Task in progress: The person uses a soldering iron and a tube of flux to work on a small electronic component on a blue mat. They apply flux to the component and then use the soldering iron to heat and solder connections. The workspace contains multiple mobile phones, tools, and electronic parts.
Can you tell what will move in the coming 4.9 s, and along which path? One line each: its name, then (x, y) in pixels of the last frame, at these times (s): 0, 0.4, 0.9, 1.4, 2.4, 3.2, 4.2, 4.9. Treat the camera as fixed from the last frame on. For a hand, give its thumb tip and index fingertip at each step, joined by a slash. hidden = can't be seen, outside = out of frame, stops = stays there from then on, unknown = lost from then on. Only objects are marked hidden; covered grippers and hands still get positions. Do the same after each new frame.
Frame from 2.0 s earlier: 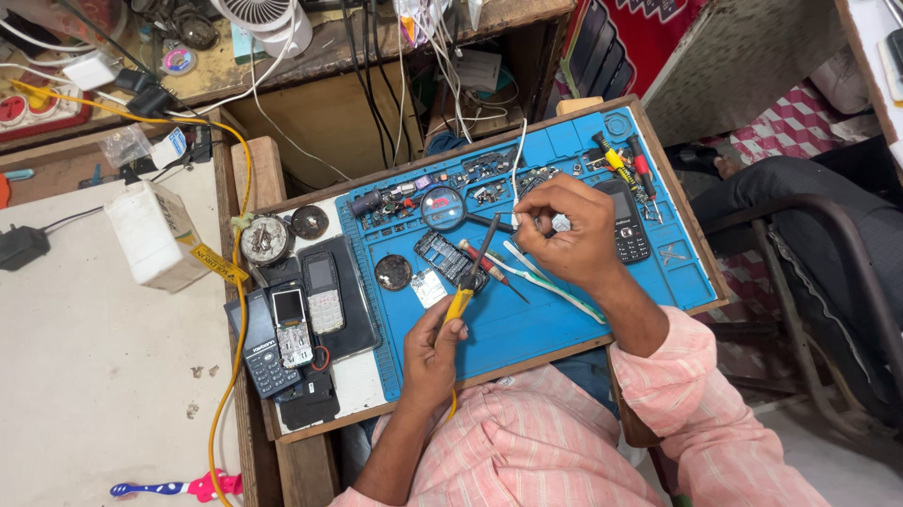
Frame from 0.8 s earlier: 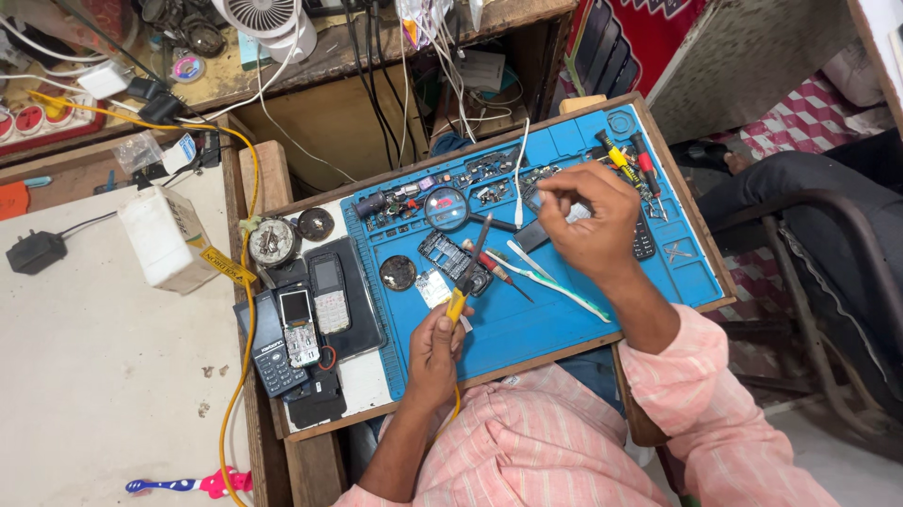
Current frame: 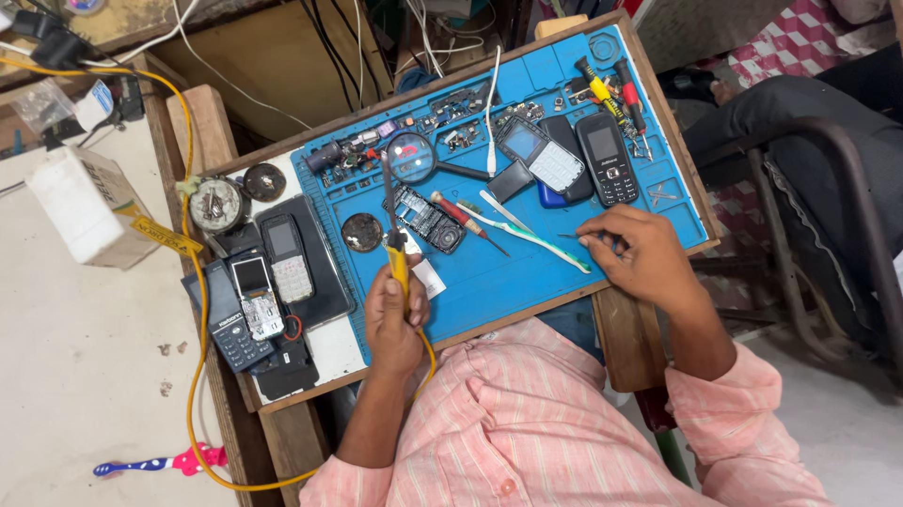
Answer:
yellow soldering iron: (398, 258) (393, 247) (514, 209) (574, 169) (544, 230) (553, 215) (552, 219) (543, 212)
left hand: (391, 276)/(419, 259) (390, 283)/(407, 248) (551, 321)/(484, 228) (391, 280)/(357, 216) (368, 252)/(321, 207) (396, 287)/(400, 278) (406, 283)/(395, 266) unknown
right hand: (584, 240)/(581, 231) (558, 243)/(567, 222) (500, 275)/(514, 242) (622, 208)/(612, 194) (567, 251)/(553, 214) (575, 235)/(554, 192) (570, 235)/(547, 205) (559, 229)/(538, 198)

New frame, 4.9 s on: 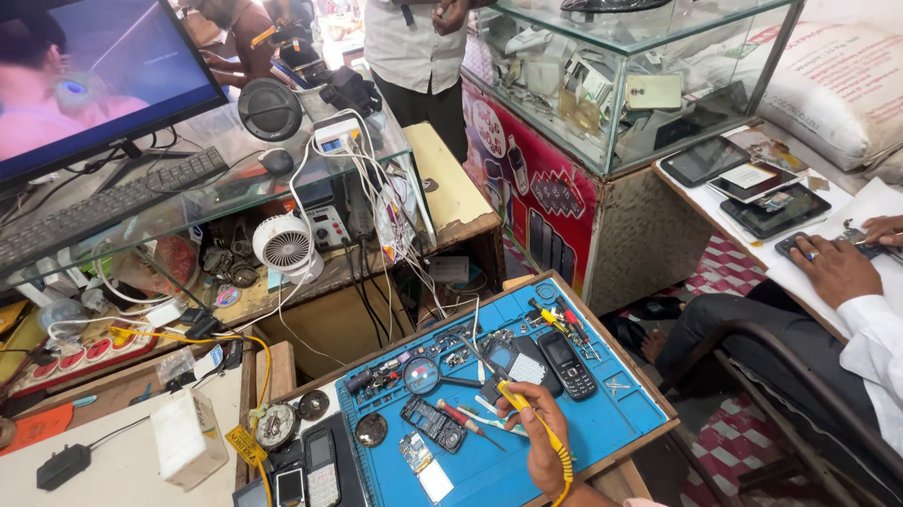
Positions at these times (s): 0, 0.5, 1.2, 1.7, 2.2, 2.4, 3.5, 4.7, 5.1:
yellow soldering iron: (514, 397) (513, 391) (508, 395) (506, 405) (529, 393) (546, 387) (562, 384) (569, 387) (555, 394)
dark solder wire spool: (358, 383) (358, 383) (358, 383) (358, 383) (358, 383) (358, 383) (358, 383) (368, 380) (324, 407)
right hand: (525, 409)/(510, 387) (527, 409)/(511, 387) (520, 405)/(508, 387) (502, 418)/(501, 394) (523, 403)/(529, 384) (550, 388)/(549, 380) (570, 371)/(558, 379) (582, 379)/(567, 375) (568, 385)/(553, 378)

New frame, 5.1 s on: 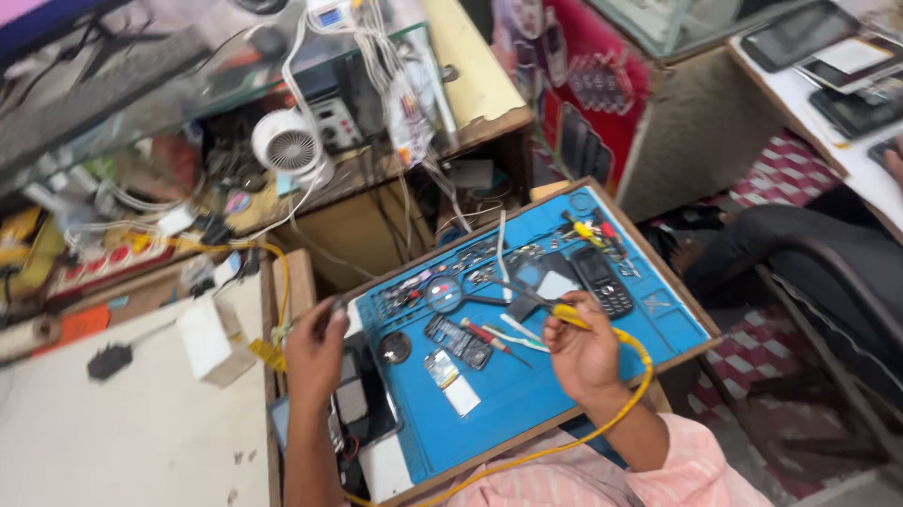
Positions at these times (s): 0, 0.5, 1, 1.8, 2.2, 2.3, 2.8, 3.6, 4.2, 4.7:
yellow soldering iron: (567, 314) (520, 333) (518, 339) (512, 340) (508, 354) (508, 343) (518, 341) (518, 341) (520, 345) (525, 350)
dark solder wire spool: (325, 323) (443, 342) (477, 372) (482, 364) (484, 374) (481, 367) stops
left hand: (340, 314)/(336, 303) (422, 337)/(454, 336) (476, 367)/(488, 363) (476, 365)/(481, 359) (475, 370)/(474, 347) (477, 372)/(476, 349) (474, 366)/(471, 347) (483, 369)/(469, 354) (483, 372)/(462, 358) (484, 375)/(470, 352)
right hand: (583, 305)/(566, 298) (500, 353)/(503, 338) (494, 370)/(503, 347) (490, 376)/(498, 348) (493, 376)/(492, 356) (491, 380)/(493, 356) (491, 370)/(501, 339) (493, 372)/(502, 338) (494, 374)/(502, 341) (498, 369)/(506, 346)

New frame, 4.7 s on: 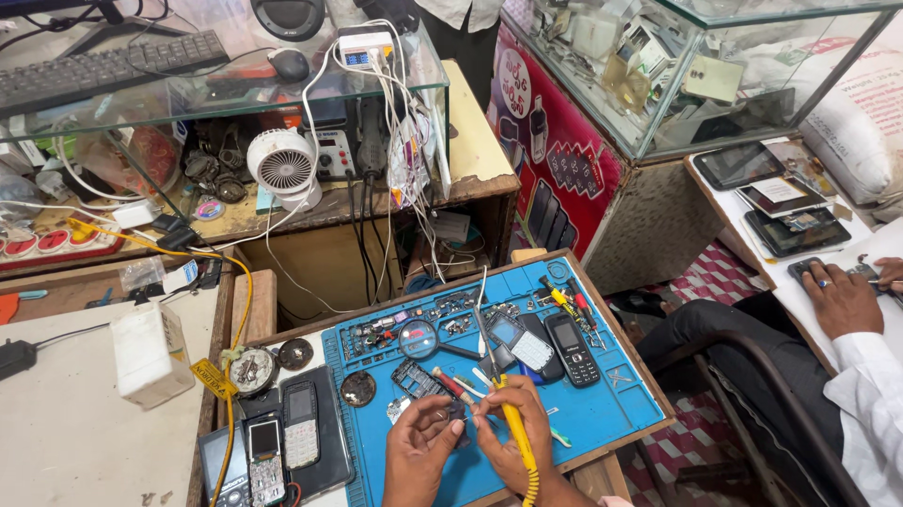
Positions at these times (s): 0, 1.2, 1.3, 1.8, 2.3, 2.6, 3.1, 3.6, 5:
yellow soldering iron: (506, 401) (515, 391) (516, 391) (529, 389) (529, 401) (534, 394) (513, 411) (502, 423) (502, 422)
dark solder wire spool: (456, 413) (463, 412) (463, 411) (453, 408) (439, 413) (378, 418) stops
left hand: (459, 424)/(446, 398) (457, 416)/(457, 393) (456, 416)/(456, 394) (453, 418)/(449, 395) (441, 417)/(439, 397) (390, 420)/(382, 402) (382, 424)/(369, 410) stops
right hand: (477, 418)/(490, 395) (483, 404)/(500, 383) (483, 405)/(500, 383) (494, 404)/(513, 378) (495, 406)/(514, 389) (543, 406)/(539, 380) (504, 422)/(511, 401) (500, 430)/(502, 412) (502, 428)/(504, 413)

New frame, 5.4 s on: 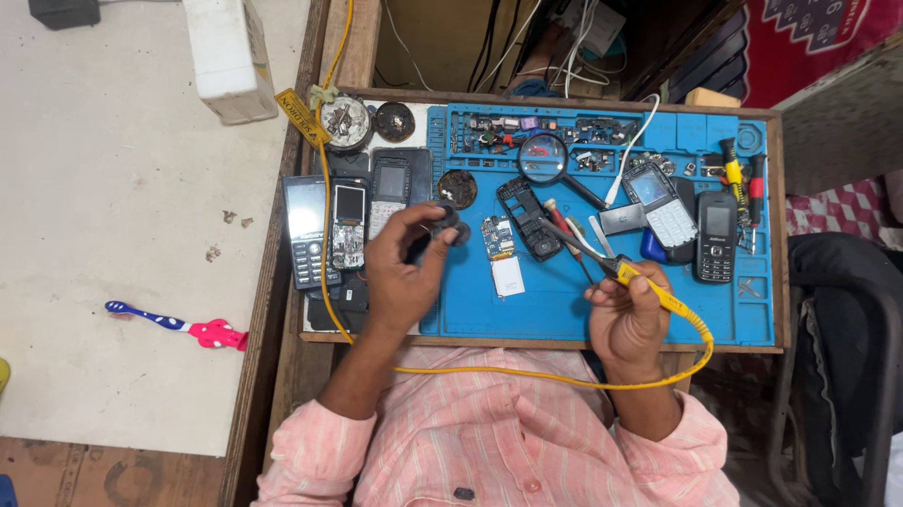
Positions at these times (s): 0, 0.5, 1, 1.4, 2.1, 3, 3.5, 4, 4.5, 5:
yellow soldering iron: (631, 276) (636, 268) (627, 273) (624, 273) (624, 272) (646, 267) (656, 270) (662, 270) (611, 294) (662, 293)
dark solder wire spool: (444, 225) (464, 213) (494, 224) (495, 223) (496, 220) (459, 193) (403, 109) (393, 115) stops
left hand: (452, 231)/(440, 211) (466, 232)/(459, 209) (495, 243)/(490, 220) (498, 243)/(491, 220) (500, 242)/(492, 219) (465, 201)/(456, 178) (413, 127)/(399, 98) (464, 219)/(459, 168) (472, 247)/(479, 229) (442, 254)/(432, 225)
right hand: (643, 280)/(630, 273) (656, 270)/(639, 264) (643, 276)/(629, 272) (640, 278)/(628, 273) (640, 277)/(627, 272) (668, 270)/(653, 265) (670, 274)/(664, 256) (676, 276)/(669, 253) (600, 293)/(611, 275) (658, 297)/(677, 280)

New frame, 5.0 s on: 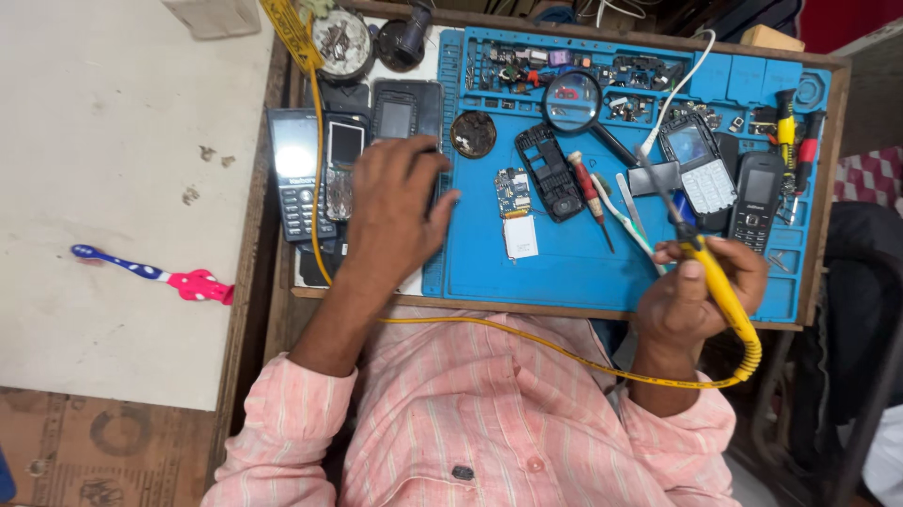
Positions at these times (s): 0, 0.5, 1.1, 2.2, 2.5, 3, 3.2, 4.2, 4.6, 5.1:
yellow soldering iron: (700, 258) (765, 262) (738, 265) (663, 222) (670, 226) hidden hidden hidden hidden hidden
left hand: (454, 198)/(445, 164) (455, 187)/(451, 112) (479, 150)/(479, 83) (471, 173)/(466, 84) (455, 205)/(444, 119) outside outside outside outside outside
right hand: (697, 263)/(719, 244) (776, 289)/(778, 249) (700, 254)/(721, 256) (620, 193)/(638, 181) (628, 192)/(646, 181) (631, 185)/(647, 174) (632, 178)/(647, 168) (626, 162)/(640, 153) unknown

